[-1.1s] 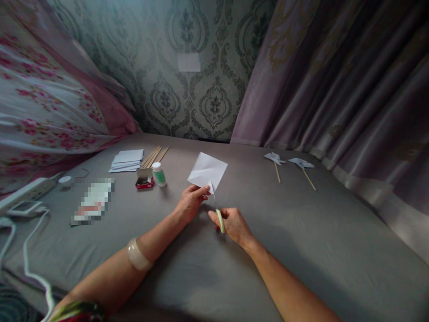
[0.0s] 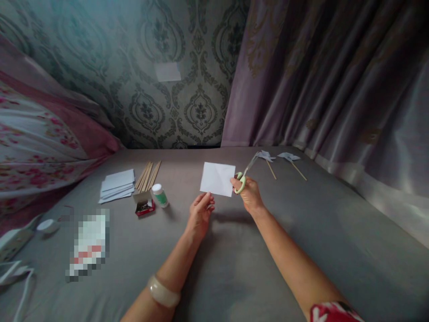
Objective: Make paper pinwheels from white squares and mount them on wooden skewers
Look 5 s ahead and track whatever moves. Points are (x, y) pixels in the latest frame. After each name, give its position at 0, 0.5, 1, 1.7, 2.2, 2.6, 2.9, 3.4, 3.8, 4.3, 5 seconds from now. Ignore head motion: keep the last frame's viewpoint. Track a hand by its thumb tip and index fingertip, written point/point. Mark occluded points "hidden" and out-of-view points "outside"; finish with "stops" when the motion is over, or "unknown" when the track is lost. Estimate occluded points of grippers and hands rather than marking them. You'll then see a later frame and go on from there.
creased white paper square: (218, 179) (214, 181) (209, 172) (201, 153) stops
scissors with pale green handles: (244, 174) (239, 183) (241, 176) (220, 191) (222, 190) stops
left hand: (213, 194)/(211, 197) (214, 194)/(212, 199) (212, 185)/(210, 190) (209, 166)/(203, 173) stops
right hand: (230, 179)/(235, 182) (225, 184)/(229, 188) (228, 177)/(230, 185) (216, 193)/(216, 207) (216, 191)/(219, 205) (214, 194)/(220, 205) (213, 196)/(222, 206) (212, 196)/(222, 205) (212, 194)/(225, 204) stops

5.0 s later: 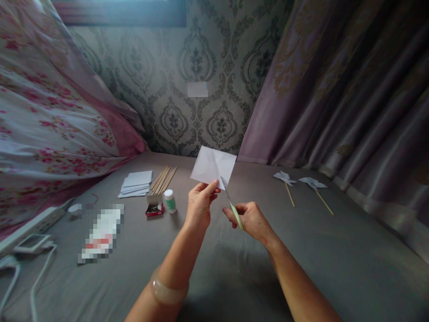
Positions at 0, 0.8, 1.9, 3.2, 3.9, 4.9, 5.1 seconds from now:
creased white paper square: (214, 166) (220, 168) (219, 168) (214, 167) (242, 186) (243, 179) (241, 180)
scissors with pale green handles: (232, 205) (235, 205) (235, 205) (238, 214) (280, 183) (272, 185) (269, 186)
left hand: (222, 181)/(216, 186) (225, 182)/(219, 189) (225, 182)/(219, 188) (220, 181)/(214, 185) (235, 193)/(232, 192) (241, 191)/(234, 194) (245, 195)/(236, 197)
right hand: (224, 210)/(234, 225) (225, 208)/(235, 223) (226, 208)/(236, 222) (231, 223)/(234, 230) (267, 184)/(264, 193) (257, 186)/(259, 191) (255, 187)/(258, 194)

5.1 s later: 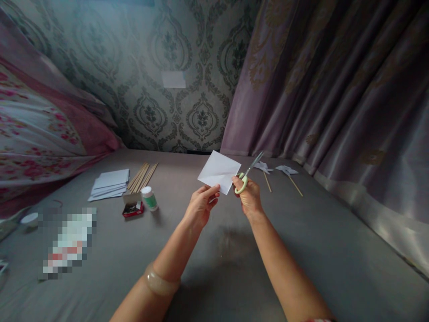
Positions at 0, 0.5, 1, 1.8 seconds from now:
creased white paper square: (220, 172) (201, 167) (194, 164) (194, 165)
scissors with pale green handles: (245, 175) (231, 183) (213, 200) (213, 199)
left hand: (223, 186)/(216, 189) (208, 178)/(202, 183) (201, 176)/(195, 180) (202, 177)/(196, 181)
right hand: (232, 177)/(237, 184) (221, 183)/(220, 197) (204, 202)/(211, 216) (203, 203)/(213, 216)

